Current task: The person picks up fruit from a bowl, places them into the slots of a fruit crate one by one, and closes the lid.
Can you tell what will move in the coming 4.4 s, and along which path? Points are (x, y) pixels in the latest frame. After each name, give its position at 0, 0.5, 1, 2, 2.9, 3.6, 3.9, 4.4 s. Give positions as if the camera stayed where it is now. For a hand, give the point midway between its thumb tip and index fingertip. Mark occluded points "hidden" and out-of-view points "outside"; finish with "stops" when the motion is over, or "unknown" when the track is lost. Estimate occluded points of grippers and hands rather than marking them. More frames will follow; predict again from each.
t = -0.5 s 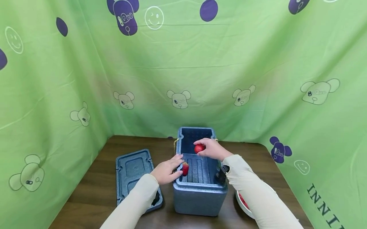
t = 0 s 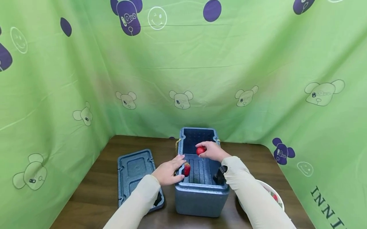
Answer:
right hand: (207, 152) (206, 157) (206, 158) (206, 153) (216, 146) (240, 156) (253, 164) (267, 180)

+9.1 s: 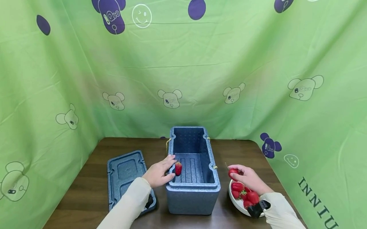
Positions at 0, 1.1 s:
red fruit with thin stem: (233, 173) (241, 157)
right hand: (239, 172) (246, 155)

